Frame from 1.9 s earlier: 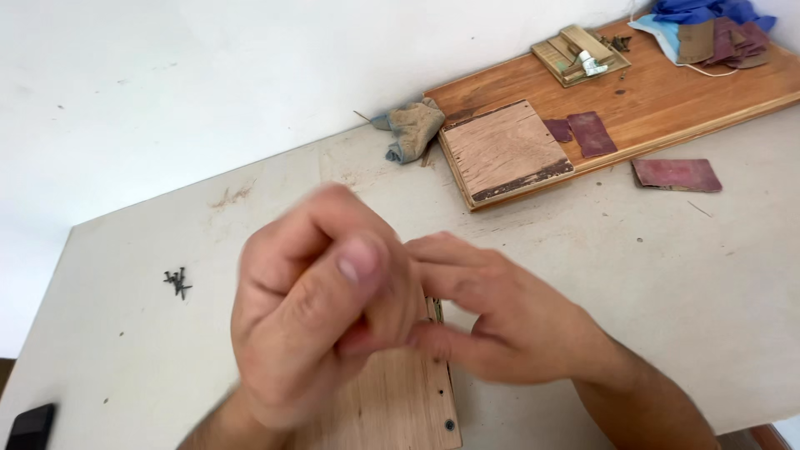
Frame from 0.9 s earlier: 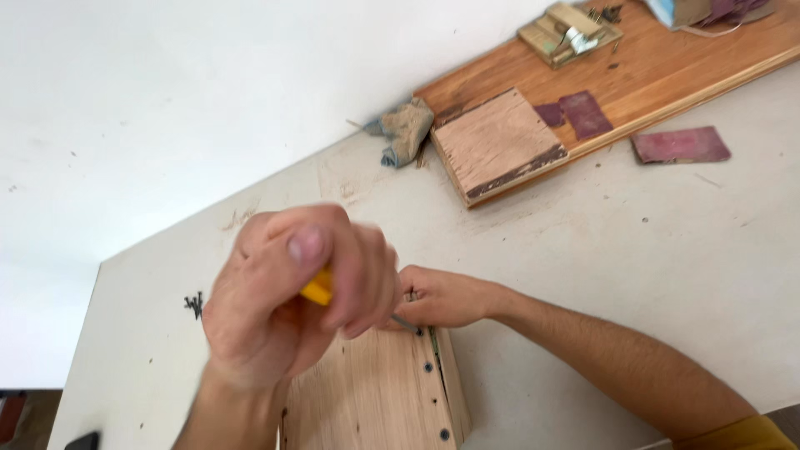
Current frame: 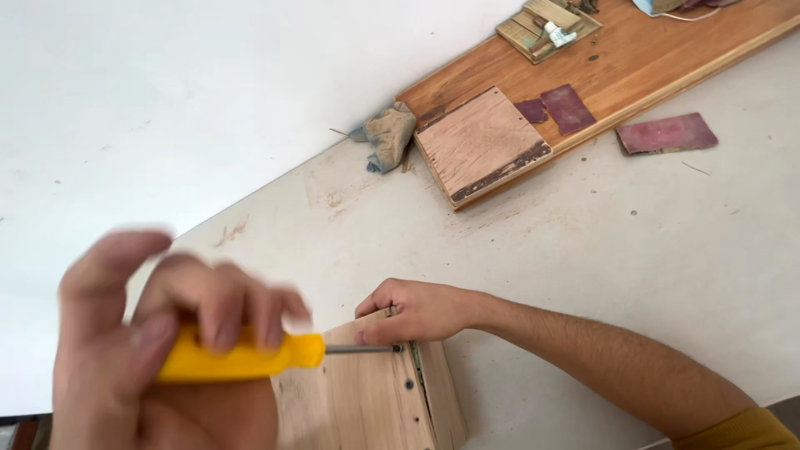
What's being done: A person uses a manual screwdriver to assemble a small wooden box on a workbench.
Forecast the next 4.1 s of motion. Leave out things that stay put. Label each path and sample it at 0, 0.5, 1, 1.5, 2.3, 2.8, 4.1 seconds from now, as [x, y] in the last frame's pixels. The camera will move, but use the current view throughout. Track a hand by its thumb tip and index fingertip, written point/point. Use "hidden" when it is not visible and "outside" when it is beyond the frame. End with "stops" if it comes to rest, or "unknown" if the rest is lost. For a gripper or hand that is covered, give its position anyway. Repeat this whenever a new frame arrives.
yellow-handled screwdriver: [244, 355] [179, 407] [240, 351] [223, 302] [210, 434] [253, 388] [296, 308]
small wooden box: [365, 397] [369, 417] [367, 419] [359, 402] [399, 428] [375, 432] [360, 410]
left hand: [192, 301]/[211, 212] [148, 247]/[225, 274] [276, 372]/[284, 424] [180, 271]/[219, 329] outside outside [231, 356]/[314, 389]
right hand: [359, 329]/[376, 347] [354, 344]/[381, 352] [357, 345]/[344, 363] [365, 325]/[390, 343] [361, 337]/[378, 354] [355, 339]/[371, 358] [357, 333]/[389, 342]

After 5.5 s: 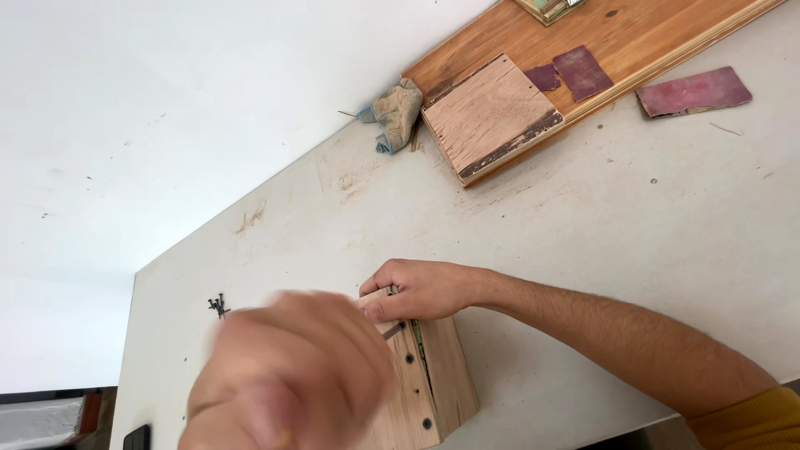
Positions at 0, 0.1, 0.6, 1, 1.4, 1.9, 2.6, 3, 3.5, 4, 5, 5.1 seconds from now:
yellow-handled screwdriver: [392, 331] [321, 383] [241, 284] [223, 288] [251, 289] [267, 287] [251, 299] [261, 288] [282, 267] [258, 290] outside outside
small wooden box: [419, 381] [433, 386] [375, 374] [373, 377] [378, 376] [386, 376] [388, 376] [389, 379] [388, 378] [389, 379] [375, 386] [375, 386]
left hand: [172, 307]/[272, 384] [303, 436]/outside [144, 220]/[229, 279] [135, 220]/[208, 282] [151, 255]/[225, 247] [183, 271]/[239, 227] [175, 269]/[265, 276] [177, 287]/[232, 248] [184, 252]/[233, 233] [184, 248]/[268, 265] outside outside
right hand: [358, 315]/[390, 323] [360, 315]/[367, 335] [373, 328]/[369, 331] [381, 324]/[385, 326] [382, 318]/[385, 326] [385, 317]/[378, 324] [408, 267]/[392, 309] [394, 266]/[364, 297] [388, 261]/[379, 321] [389, 262]/[381, 321] [338, 225]/[339, 243] [313, 275]/[312, 261]

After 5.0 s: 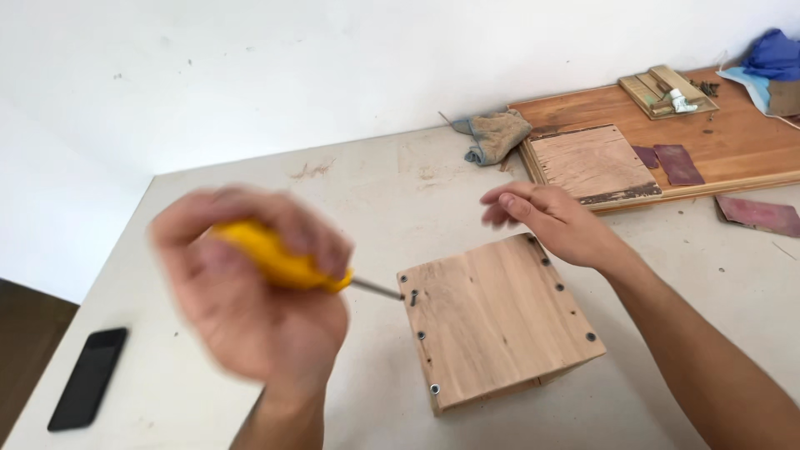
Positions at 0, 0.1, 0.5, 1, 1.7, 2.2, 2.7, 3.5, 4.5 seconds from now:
yellow-handled screwdriver: [290, 262] [305, 245] [316, 222] [351, 215] [336, 241] [338, 213] [381, 233] [375, 268] [417, 211]
black screw: [414, 297] [414, 297] [391, 315] [388, 313] [384, 312] hidden hidden [383, 331] hidden
left hand: [204, 243]/[217, 212] [230, 219]/[255, 201] [327, 221]/[343, 203] [366, 212]/[384, 192] [296, 202]/[366, 183] [360, 203]/[350, 190] [372, 203]/[392, 170] [402, 274]/[462, 295] [422, 253]/[430, 249]
right hand: [500, 195]/[474, 215] [468, 230]/[453, 220] [404, 314]/[405, 315] [402, 311]/[404, 313] [397, 314]/[408, 314] [405, 306]/[405, 303] [412, 299]/[423, 310] [400, 306]/[390, 296] [408, 294]/[435, 305]

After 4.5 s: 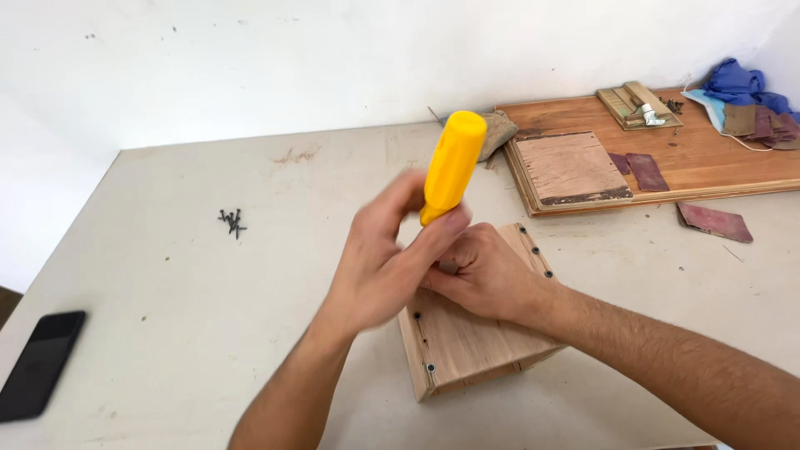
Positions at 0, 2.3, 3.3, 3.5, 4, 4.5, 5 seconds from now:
yellow-handled screwdriver: [451, 169] [425, 201] [440, 204] [430, 201] [431, 215] stops
small wooden box: [481, 330] [491, 306] stops
left hand: [455, 208]/[458, 209] [429, 255]/[408, 278] [431, 260]/[425, 271] [428, 260]/[415, 275] [429, 263]/[415, 279] stops
right hand: [416, 266]/[440, 279] [536, 194]/[606, 171] [439, 169]/[542, 164] [442, 200]/[448, 181] [416, 185]/[547, 218] [430, 216]/[521, 174] [438, 207]/[492, 178]

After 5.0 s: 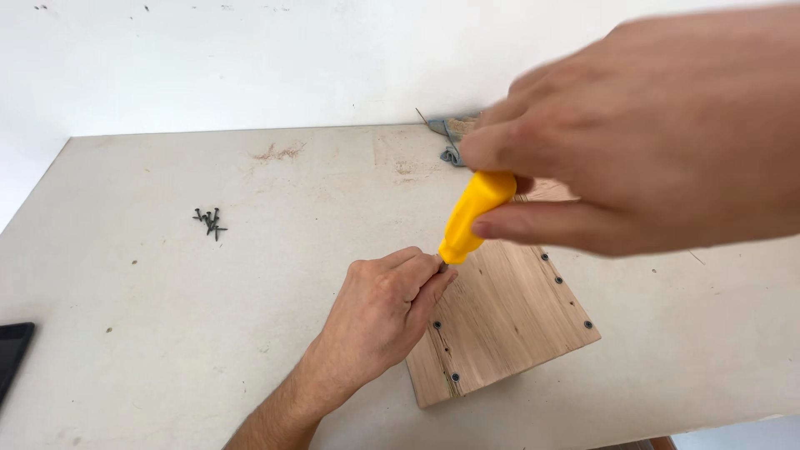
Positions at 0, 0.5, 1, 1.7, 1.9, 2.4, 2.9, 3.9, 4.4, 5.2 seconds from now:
yellow-handled screwdriver: [472, 217] [465, 224] [465, 218] [465, 241] [459, 231] [462, 213] [456, 228] [433, 260] [452, 214] [428, 158]
small wooden box: [500, 315] [499, 316] [496, 315] [497, 314] [497, 317] [496, 317] [495, 318] [485, 322] [530, 309] [497, 332]
left hand: [450, 271]/[429, 291] [448, 270]/[428, 291] [447, 266]/[427, 289] [449, 267]/[436, 282] [446, 271]/[424, 295] [444, 265]/[418, 290] [442, 274]/[420, 294] [437, 272]/[395, 294] [482, 235]/[460, 149] [479, 158]/[487, 114]
right hand: [479, 215]/[536, 186] [476, 237]/[520, 210] [443, 201]/[584, 215] [498, 200]/[510, 191] [471, 241]/[480, 220] [477, 211]/[540, 201] [435, 205]/[566, 219] [410, 198]/[404, 188] [559, 223]/[486, 135] [408, 307]/[427, 301]

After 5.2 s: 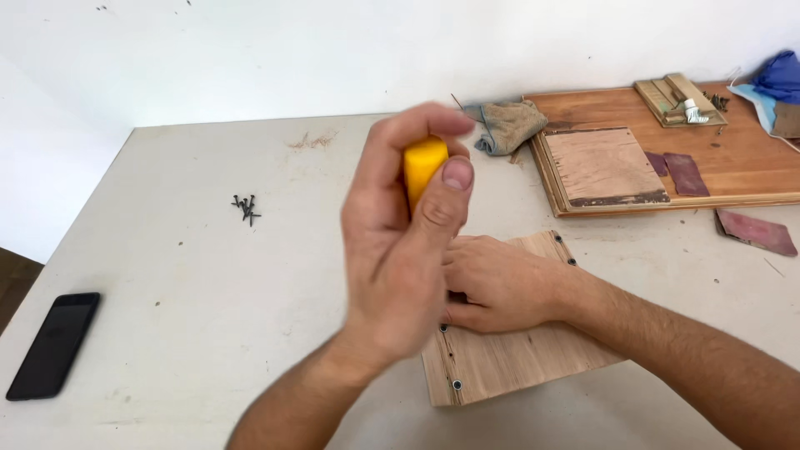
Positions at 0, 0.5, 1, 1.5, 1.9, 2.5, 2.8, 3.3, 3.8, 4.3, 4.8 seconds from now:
yellow-handled screwdriver: [422, 172] [456, 209] [418, 201] [468, 194] [373, 185] [484, 225] [466, 229] [437, 235] [472, 211] [484, 254] [503, 260]
left hand: [477, 174]/[492, 122] [528, 227]/[562, 249] [448, 146]/[481, 173] [507, 141]/[549, 148] [337, 171]/[367, 226] [522, 190]/[553, 217] [437, 212]/[460, 214] [485, 150]/[472, 208] [485, 180]/[491, 207] [499, 178]/[491, 234] [511, 192]/[501, 253]
right hand: [419, 313]/[443, 306] [423, 301]/[424, 281] [423, 316]/[418, 282] [425, 313]/[440, 293] [426, 337]/[422, 287] [426, 332]/[418, 272] [433, 333]/[442, 311] [426, 330]/[416, 280] [427, 337]/[432, 300] [424, 330]/[442, 293] [424, 326]/[444, 291]

